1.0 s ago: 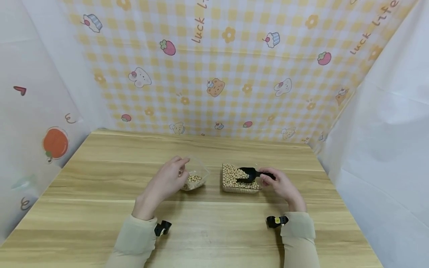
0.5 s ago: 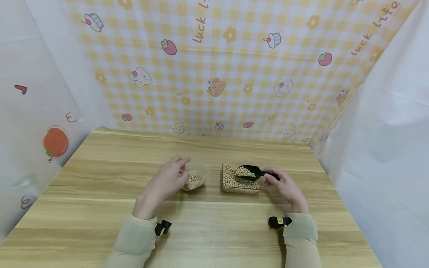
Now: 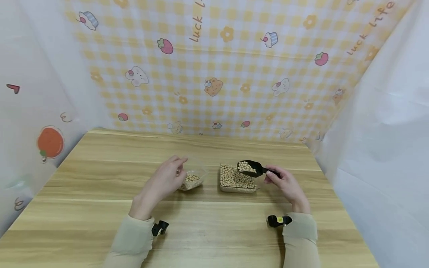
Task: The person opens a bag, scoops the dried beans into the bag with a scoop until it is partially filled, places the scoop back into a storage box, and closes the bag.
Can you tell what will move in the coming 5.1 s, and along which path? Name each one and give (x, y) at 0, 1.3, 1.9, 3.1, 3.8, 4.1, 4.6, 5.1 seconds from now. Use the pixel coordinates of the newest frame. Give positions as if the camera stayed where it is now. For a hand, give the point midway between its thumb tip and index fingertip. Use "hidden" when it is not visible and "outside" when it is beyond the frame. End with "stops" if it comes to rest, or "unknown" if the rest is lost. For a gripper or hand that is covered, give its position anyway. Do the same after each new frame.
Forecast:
black plastic scoop: (255, 169) (232, 160) (212, 166) (205, 165) (239, 159) (252, 168) (257, 172) (252, 173)
right hand: (265, 172) (243, 163) (221, 168) (210, 167) (246, 160) (258, 168) (260, 172) (257, 172)

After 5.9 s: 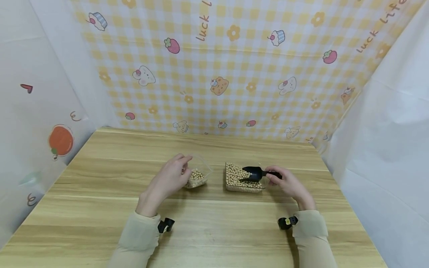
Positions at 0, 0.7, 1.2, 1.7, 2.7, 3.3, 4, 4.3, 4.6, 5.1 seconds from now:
black plastic scoop: (257, 174) (252, 174) (254, 172) (259, 169) (230, 156) (213, 159) (213, 159) (228, 157) (248, 162) (263, 171)
right hand: (264, 176) (257, 173) (261, 172) (269, 170) (243, 157) (222, 158) (218, 158) (234, 157) (255, 162) (270, 171)

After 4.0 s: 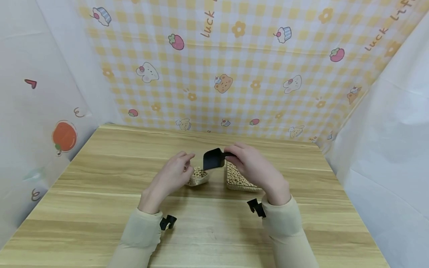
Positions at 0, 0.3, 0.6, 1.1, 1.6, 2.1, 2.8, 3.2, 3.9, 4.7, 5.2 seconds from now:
black plastic scoop: (217, 158) (232, 156) (251, 161) (266, 171) (258, 173) (258, 173) (255, 172) (254, 173) (259, 168) (233, 158) (215, 162)
right hand: (221, 157) (238, 156) (259, 161) (273, 171) (265, 173) (265, 174) (262, 173) (261, 173) (269, 170) (246, 161) (224, 164)

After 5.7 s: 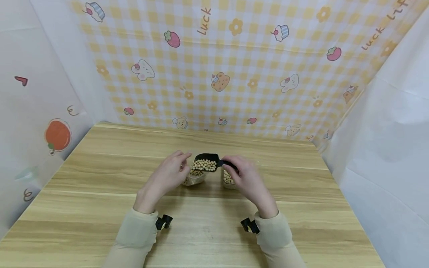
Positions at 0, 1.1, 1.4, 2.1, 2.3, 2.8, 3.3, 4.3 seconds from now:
black plastic scoop: (211, 162) (216, 160) (240, 160) (259, 174) (255, 174) (250, 172) (250, 172) (258, 166)
right hand: (219, 166) (226, 165) (250, 162) (265, 173) (260, 174) (255, 173) (255, 173) (268, 169)

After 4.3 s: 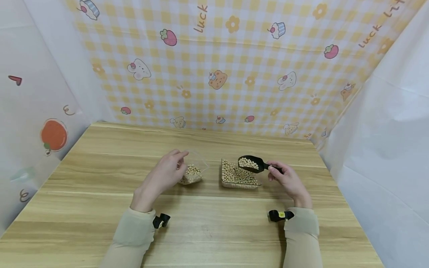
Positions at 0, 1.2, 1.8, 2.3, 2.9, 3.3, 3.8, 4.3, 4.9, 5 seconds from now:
black plastic scoop: (256, 165) (227, 157) (211, 161) (208, 162) (217, 157) (243, 159) (259, 171) (249, 172) stops
right hand: (266, 168) (239, 159) (219, 162) (214, 165) (227, 162) (252, 161) (265, 171) (254, 172) stops

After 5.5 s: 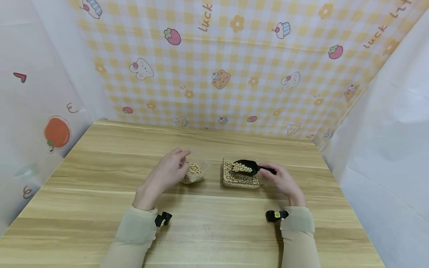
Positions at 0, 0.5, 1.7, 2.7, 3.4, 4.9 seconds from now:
black plastic scoop: (251, 168) (254, 162) (210, 162) (224, 157) (249, 167) (254, 172)
right hand: (258, 169) (263, 164) (216, 165) (233, 161) (258, 167) (249, 162)

